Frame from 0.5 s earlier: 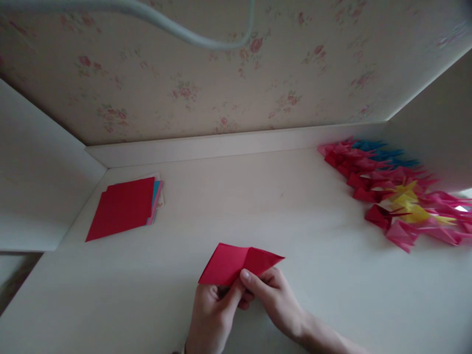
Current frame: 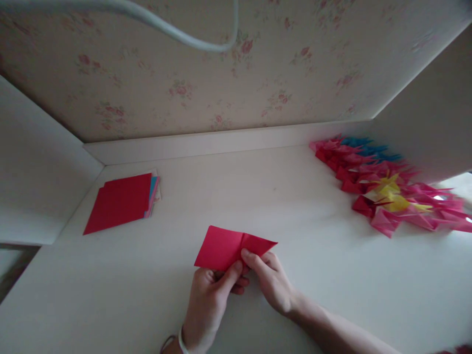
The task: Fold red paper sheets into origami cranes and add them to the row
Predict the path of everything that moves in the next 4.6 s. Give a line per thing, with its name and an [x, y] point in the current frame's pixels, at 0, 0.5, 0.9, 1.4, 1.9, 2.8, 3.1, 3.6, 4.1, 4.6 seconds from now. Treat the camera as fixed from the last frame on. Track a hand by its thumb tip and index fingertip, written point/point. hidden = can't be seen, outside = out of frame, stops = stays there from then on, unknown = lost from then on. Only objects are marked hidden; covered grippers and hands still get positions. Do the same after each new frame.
red folded origami paper: [232, 248] [229, 247] [227, 245] [219, 239] [221, 238] [235, 252] [227, 247] [231, 242] [233, 234] [237, 234]
left hand: [242, 260]/[246, 268] [242, 258]/[244, 261] [239, 257]/[242, 261] [229, 252]/[231, 259] [230, 252]/[225, 254] [221, 255]/[228, 243] [216, 244]/[218, 232] [225, 249]/[227, 238] [226, 253]/[229, 240] [229, 255]/[223, 234]
right hand: [242, 250]/[245, 272] [267, 228]/[244, 241] [252, 238]/[243, 263] [266, 229]/[249, 236] [261, 236]/[256, 232] [272, 243]/[265, 234] [257, 262]/[242, 256] [248, 259]/[243, 261] [252, 242]/[247, 250] [253, 241]/[254, 247]

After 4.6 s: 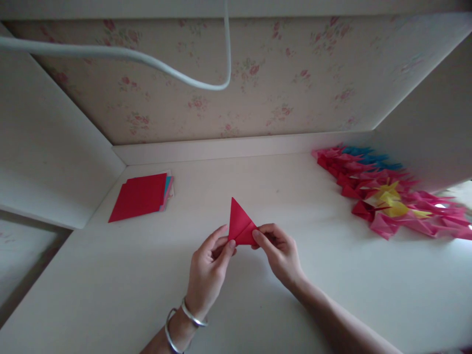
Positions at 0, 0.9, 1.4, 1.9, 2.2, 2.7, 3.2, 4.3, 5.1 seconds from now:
left hand: [234, 242]/[229, 226] [232, 238]/[231, 229] [238, 249]/[241, 243] [237, 242]/[230, 225] [237, 242]/[237, 239] [242, 246]/[246, 244] [232, 237]/[235, 235] [236, 247]/[239, 240] [237, 245]/[236, 240]
right hand: [255, 232]/[256, 238] [256, 231]/[257, 239] [259, 229]/[259, 238] [259, 232]/[262, 235] [259, 233]/[260, 235] [258, 233]/[257, 236] [257, 233]/[253, 231] [258, 229]/[255, 225] [258, 231]/[253, 229]

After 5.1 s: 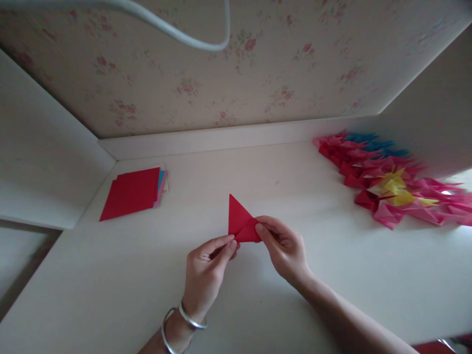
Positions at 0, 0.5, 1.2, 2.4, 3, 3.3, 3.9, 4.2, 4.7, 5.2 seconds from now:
red folded origami paper: [240, 221] [240, 222] [240, 226] [238, 233] [237, 234] [239, 234] [235, 231] [251, 242] [263, 258] [259, 260]
left hand: [235, 242]/[234, 236] [237, 241]/[236, 232] [238, 239]/[241, 244] [239, 240]/[244, 243] [240, 242]/[244, 243] [238, 243]/[241, 253] [238, 239]/[242, 245] [246, 246]/[253, 262] [257, 259]/[258, 276] [249, 251]/[251, 268]
right hand: [257, 226]/[252, 224] [257, 225]/[253, 222] [256, 225]/[252, 222] [248, 233]/[249, 222] [248, 232]/[249, 221] [237, 247]/[238, 264] [277, 211]/[257, 219] [259, 228]/[245, 237] [250, 244]/[249, 246] [247, 239]/[247, 249]

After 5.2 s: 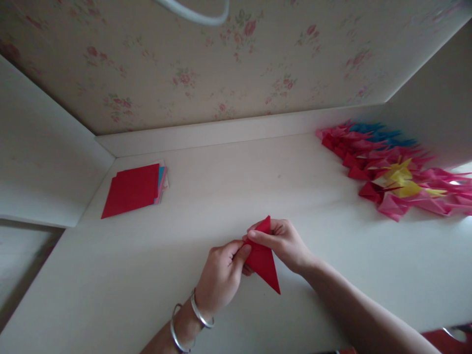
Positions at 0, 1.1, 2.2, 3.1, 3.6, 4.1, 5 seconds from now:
red folded origami paper: [262, 255] [248, 246] [248, 241] [254, 241] [246, 252] [251, 258] [244, 246]
left hand: [252, 246]/[254, 262] [237, 237]/[236, 233] [248, 241]/[247, 229] [243, 243]/[243, 224] [236, 230]/[237, 229] [240, 232]/[241, 230] [236, 231]/[234, 222]
right hand: [249, 233]/[250, 243] [254, 234]/[240, 234] [252, 230]/[241, 224] [254, 235]/[256, 237] [252, 241]/[247, 246] [250, 239]/[245, 239] [262, 236]/[243, 231]

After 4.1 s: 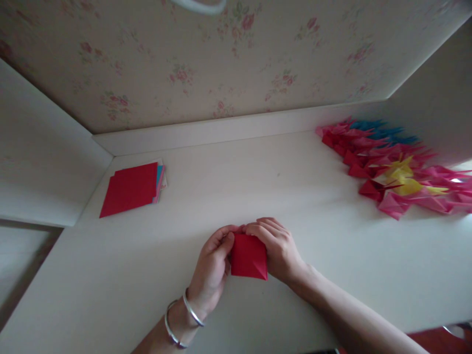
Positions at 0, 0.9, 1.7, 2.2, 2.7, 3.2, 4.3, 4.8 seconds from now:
red folded origami paper: [249, 257] [242, 245] [237, 254] [238, 262] [241, 245] [248, 249] [247, 260] [249, 249]
left hand: [238, 231]/[239, 229] [234, 230]/[232, 221] [235, 232]/[231, 221] [235, 232]/[235, 232] [235, 240]/[236, 227] [242, 257]/[243, 229] [243, 260]/[250, 246] [247, 265]/[252, 246]
right hand: [249, 238]/[244, 238] [260, 235]/[241, 230] [249, 259]/[235, 250] [249, 265]/[237, 260] [255, 245]/[245, 241] [260, 243]/[249, 234] [262, 267]/[247, 255] [265, 250]/[250, 244]

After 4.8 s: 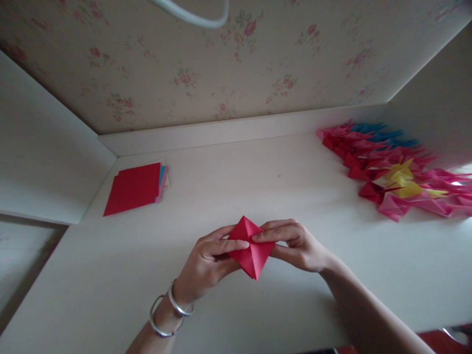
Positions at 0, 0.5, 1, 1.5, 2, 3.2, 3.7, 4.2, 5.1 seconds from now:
red folded origami paper: [250, 248] [249, 245] [246, 245] [236, 240] [232, 234] [234, 234] [235, 236] [239, 239] [248, 235]
left hand: [248, 264]/[253, 245] [249, 261]/[255, 246] [247, 257]/[253, 248] [240, 240]/[246, 238] [236, 236]/[240, 233] [237, 239]/[239, 234] [239, 237]/[243, 233] [238, 236]/[244, 230] [238, 236]/[243, 224]
right hand: [265, 249]/[250, 243] [263, 247]/[249, 241] [258, 262]/[246, 246] [253, 250]/[246, 240] [254, 237]/[249, 232] [256, 231]/[252, 233] [256, 236]/[248, 231] [248, 230]/[244, 238] [253, 225]/[250, 231]

